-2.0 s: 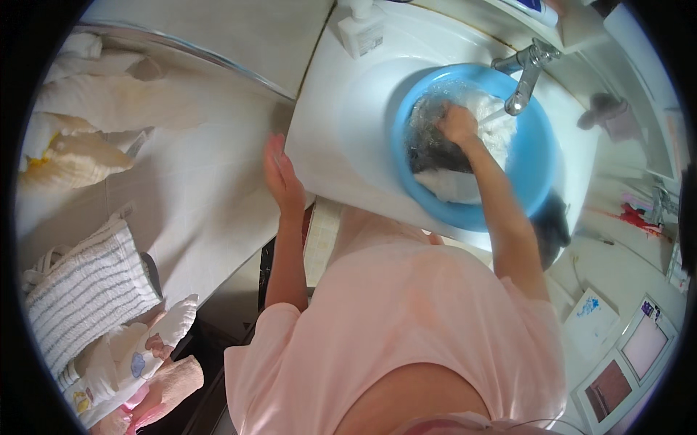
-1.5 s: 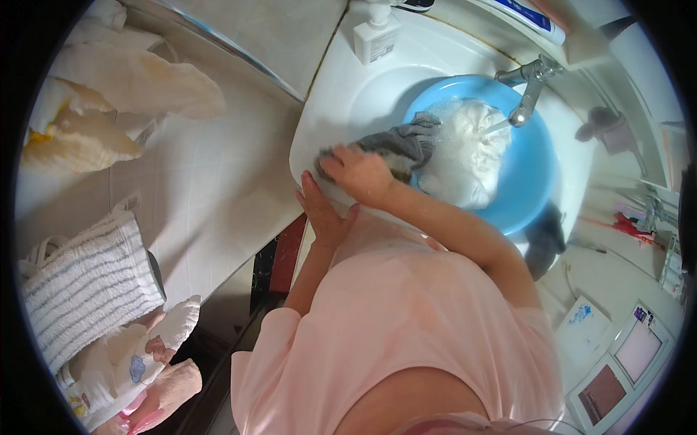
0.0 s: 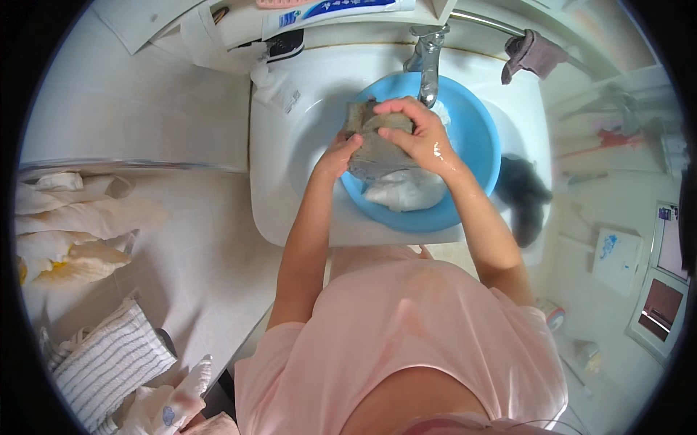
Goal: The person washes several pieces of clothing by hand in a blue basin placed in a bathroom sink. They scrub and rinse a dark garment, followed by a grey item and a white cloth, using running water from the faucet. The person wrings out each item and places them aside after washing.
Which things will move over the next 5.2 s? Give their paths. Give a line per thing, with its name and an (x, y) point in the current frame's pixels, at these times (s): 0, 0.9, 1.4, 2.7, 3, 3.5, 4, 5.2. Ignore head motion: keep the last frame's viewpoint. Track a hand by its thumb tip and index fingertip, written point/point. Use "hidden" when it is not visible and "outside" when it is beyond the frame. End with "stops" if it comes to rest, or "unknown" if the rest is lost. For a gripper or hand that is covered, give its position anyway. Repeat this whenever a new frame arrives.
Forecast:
grey garment: (380, 141) (393, 163) (393, 165) (395, 167) (393, 168) (390, 158) stops
left hand: (358, 133)/(365, 120) (379, 136)/(378, 139) (387, 147)/(377, 153) (391, 142)/(377, 148) (390, 150)/(374, 148) (376, 130)/(382, 129) (379, 136)/(368, 139) (384, 132)/(387, 137)
right hand: (384, 133)/(380, 110) (391, 132)/(405, 117) (390, 156)/(394, 130) (395, 152)/(404, 128) (396, 150)/(404, 128) (378, 155)/(393, 129) (394, 150)/(401, 129) (389, 140)/(402, 136)

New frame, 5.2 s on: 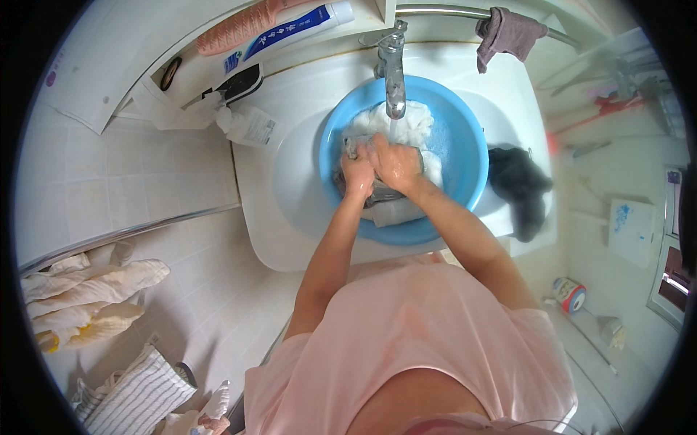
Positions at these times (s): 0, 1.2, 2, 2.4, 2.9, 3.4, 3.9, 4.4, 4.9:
grey garment: (372, 171) (369, 163) (380, 172) (379, 170) (369, 142) (337, 121) (323, 153) (332, 178) (273, 229)
left hand: (363, 143)/(368, 147) (342, 134)/(354, 131) (377, 159)/(359, 157) (368, 163)/(356, 157) (362, 140)/(354, 119) (297, 126)/(325, 103) (266, 141)/(282, 113) (290, 170)/(307, 152) (227, 218)/(248, 204)
right hand: (367, 153)/(380, 146) (364, 168)/(376, 129) (386, 168)/(379, 139) (381, 165)/(378, 136) (367, 171)/(382, 96) (328, 135)/(343, 98) (342, 141)/(334, 113) (347, 149)/(337, 151) (307, 213)/(308, 186)

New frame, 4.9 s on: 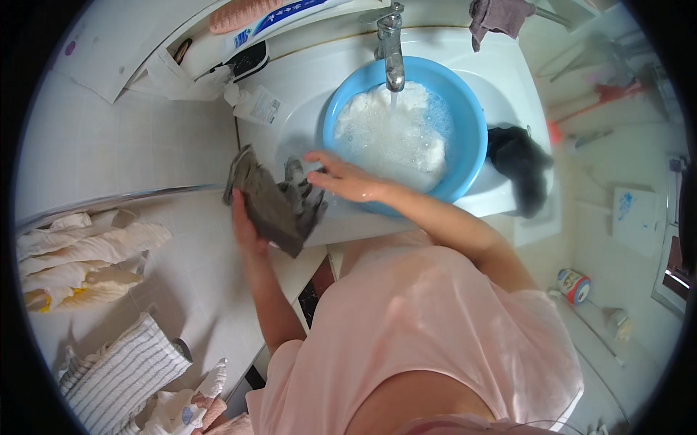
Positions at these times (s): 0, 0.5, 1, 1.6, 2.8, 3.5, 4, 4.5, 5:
white cloth: (394, 136) (389, 130) (392, 137) (401, 136) (368, 148) (369, 159) (381, 143) (387, 139) (379, 145)
left hand: (232, 190)/(253, 178) (280, 202)/(242, 189) (374, 184)/(359, 149) (363, 144)/(356, 131) (336, 128)/(356, 122) (351, 126)/(363, 125) (370, 154)/(359, 126) (375, 147)/(367, 130) (362, 163)/(366, 138)
right hand: (311, 183)/(312, 160) (382, 167)/(379, 147) (399, 153)/(388, 138) (433, 104)/(429, 87) (373, 152)/(373, 139) (351, 140)/(358, 131) (403, 123)/(403, 101) (402, 152)/(399, 133) (412, 156)/(403, 135)

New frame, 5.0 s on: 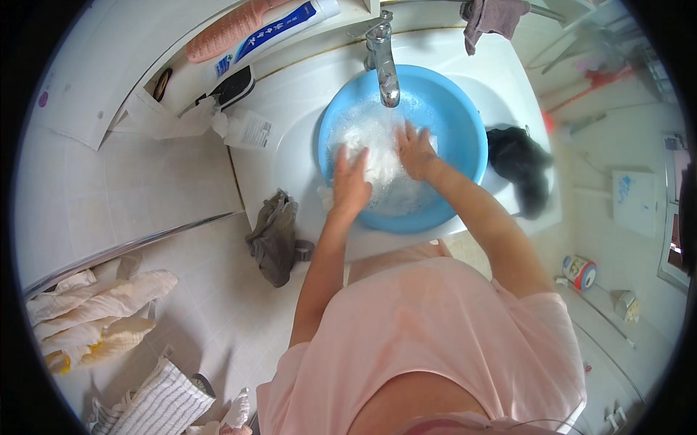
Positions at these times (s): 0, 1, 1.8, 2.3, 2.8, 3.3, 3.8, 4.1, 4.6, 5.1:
white cloth: (378, 158) (375, 171) (391, 149) (394, 149) (376, 154) (395, 163) (394, 166) (401, 170) (394, 161) (391, 160)
left hand: (362, 178)/(364, 152) (350, 143)/(384, 132) (380, 166)/(384, 168) (374, 183)/(371, 165) (335, 149)/(370, 145) (355, 142)/(373, 133) (337, 137)/(380, 128) (362, 142)/(373, 146) (326, 163)/(346, 158) (327, 159)/(321, 158)
right hand: (411, 165)/(400, 145) (390, 203)/(385, 193) (435, 161)/(431, 144) (397, 174)/(385, 146) (389, 163)/(382, 139) (362, 181)/(374, 171) (386, 152)/(391, 124) (364, 182)/(376, 162) (442, 129)/(429, 134) (425, 120)/(437, 108)

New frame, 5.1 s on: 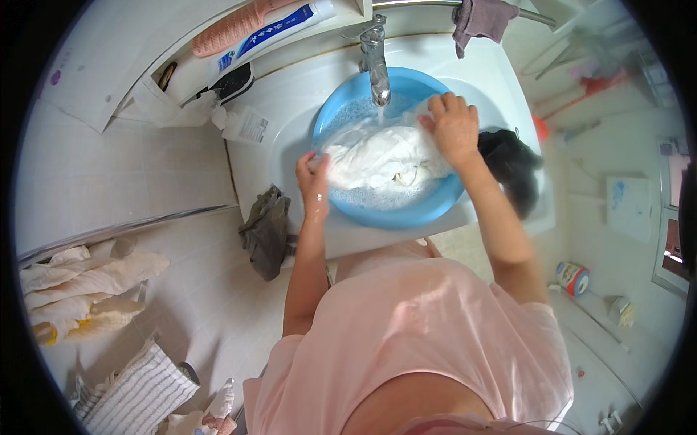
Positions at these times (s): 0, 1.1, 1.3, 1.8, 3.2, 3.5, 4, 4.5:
white cloth: (383, 158) (357, 167) (346, 118) (385, 131) (413, 130) (441, 176) (376, 165) (359, 160)
left hand: (322, 155)/(317, 154) (336, 155)/(326, 139) (308, 100)/(285, 66) (356, 105)/(319, 79) (369, 159)/(408, 167) (376, 130)/(400, 130) (351, 187)/(383, 154) (307, 183)/(357, 145)
right hand: (417, 120)/(429, 109) (376, 150)/(389, 131) (390, 94)/(409, 59) (382, 112)/(395, 83) (434, 105)/(430, 91) (461, 176)/(450, 133) (350, 119)/(373, 99) (399, 131)/(356, 132)

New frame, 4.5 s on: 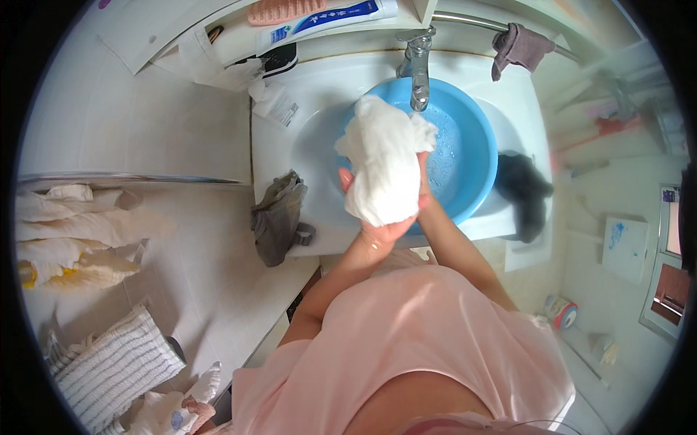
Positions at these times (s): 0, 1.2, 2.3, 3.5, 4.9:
white cloth: (384, 160) (351, 151) (429, 163) (527, 140) (527, 140)
left hand: (335, 171)/(393, 142) (318, 169)/(359, 142) (455, 185)/(437, 149) (361, 173)/(359, 171) (343, 164)/(332, 144)
right hand: (430, 138)/(385, 132) (408, 110)/(385, 97) (418, 145)/(417, 130) (493, 151)/(495, 149) (497, 190)/(495, 191)

